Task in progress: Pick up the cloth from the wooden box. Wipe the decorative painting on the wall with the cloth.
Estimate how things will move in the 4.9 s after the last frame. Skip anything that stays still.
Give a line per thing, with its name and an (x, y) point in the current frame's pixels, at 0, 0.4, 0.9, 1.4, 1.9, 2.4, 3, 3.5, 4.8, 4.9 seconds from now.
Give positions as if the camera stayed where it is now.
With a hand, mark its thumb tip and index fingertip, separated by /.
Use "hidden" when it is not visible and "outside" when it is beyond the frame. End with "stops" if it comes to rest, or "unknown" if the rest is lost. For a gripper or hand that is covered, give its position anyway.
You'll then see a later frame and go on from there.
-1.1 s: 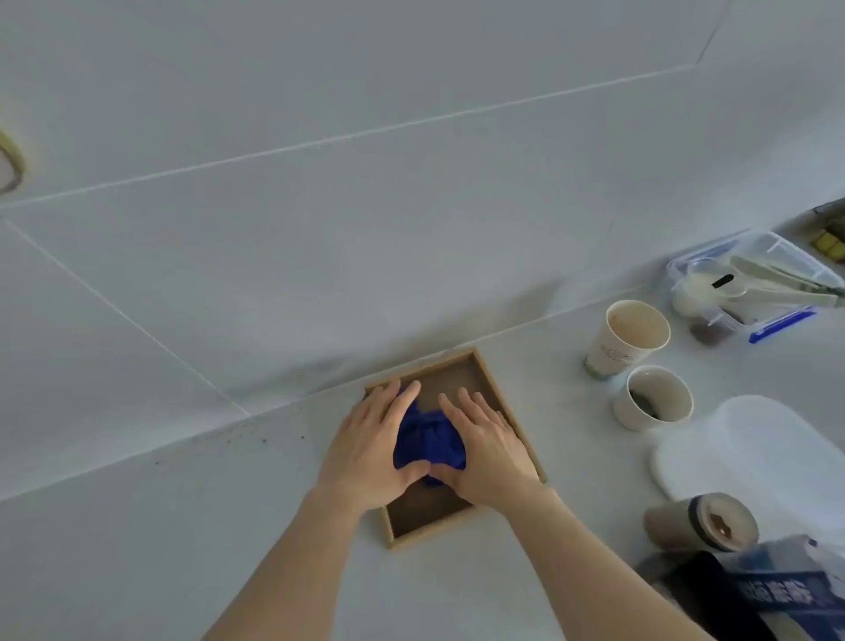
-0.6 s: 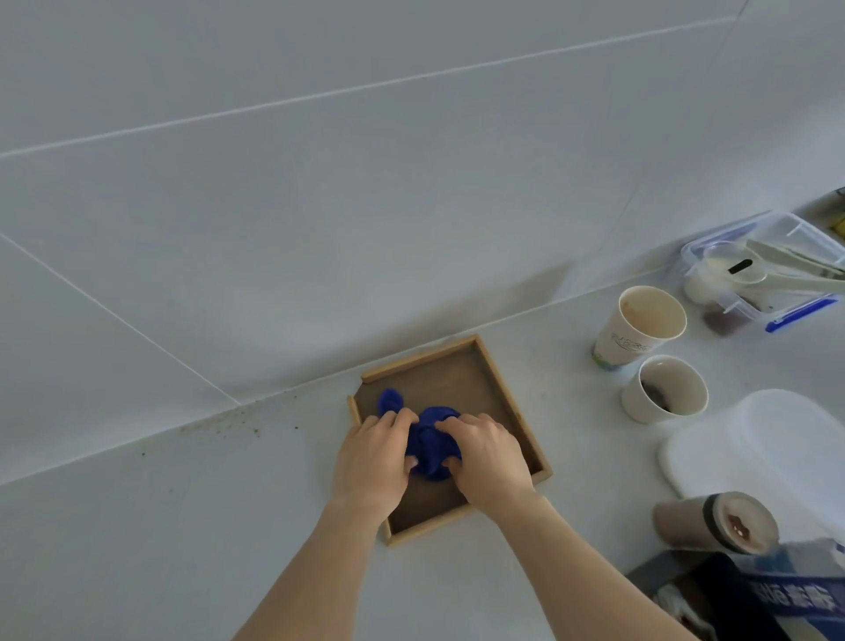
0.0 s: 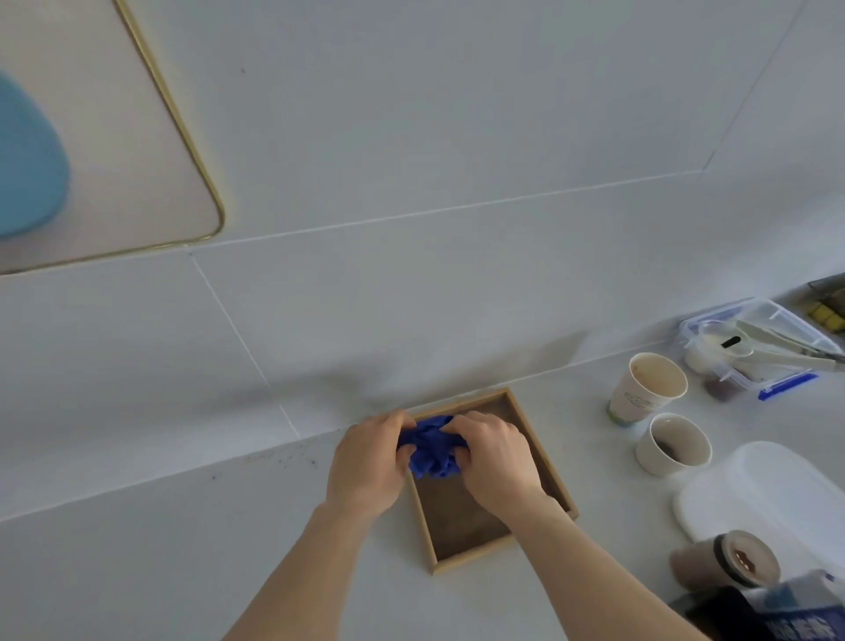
blue cloth: (433, 447) (310, 423) (54, 374) outside outside hidden outside outside (10, 89) (67, 151)
left hand: (407, 440)/(413, 423) (274, 416)/(285, 401) (6, 340)/(33, 319) outside outside unknown
right hand: (459, 441)/(444, 430) (359, 412)/(339, 400) (157, 350)/(119, 330) (62, 264)/(1, 238) outside unknown

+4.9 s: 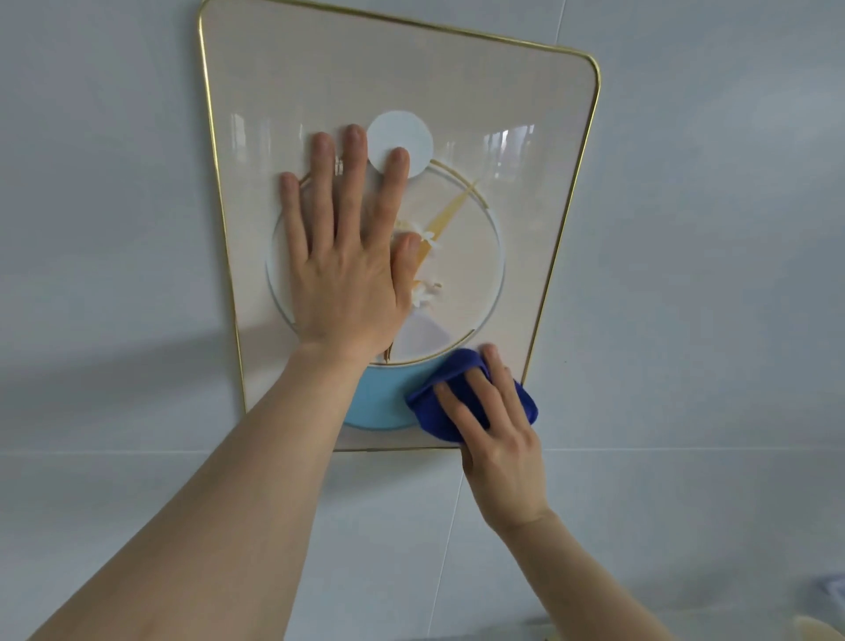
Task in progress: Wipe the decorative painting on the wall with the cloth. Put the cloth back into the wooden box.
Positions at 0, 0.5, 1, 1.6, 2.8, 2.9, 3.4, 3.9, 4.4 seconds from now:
blue cloth: (465, 397) (458, 459) (489, 513) (520, 556) (604, 613) (619, 610) outside outside outside
left hand: (405, 226)/(383, 152) (406, 228)/(384, 150) (414, 264)/(404, 192) (498, 552)/(494, 465) (529, 533)/(553, 524) (544, 537)/(570, 530) (629, 609)/(652, 597) outside outside
right hand: (484, 418)/(446, 380) (480, 492)/(453, 450) (521, 562)/(498, 512) (546, 506)/(522, 486) (708, 603)/(677, 571) (725, 606)/(696, 576) outside/(750, 630) outside outside

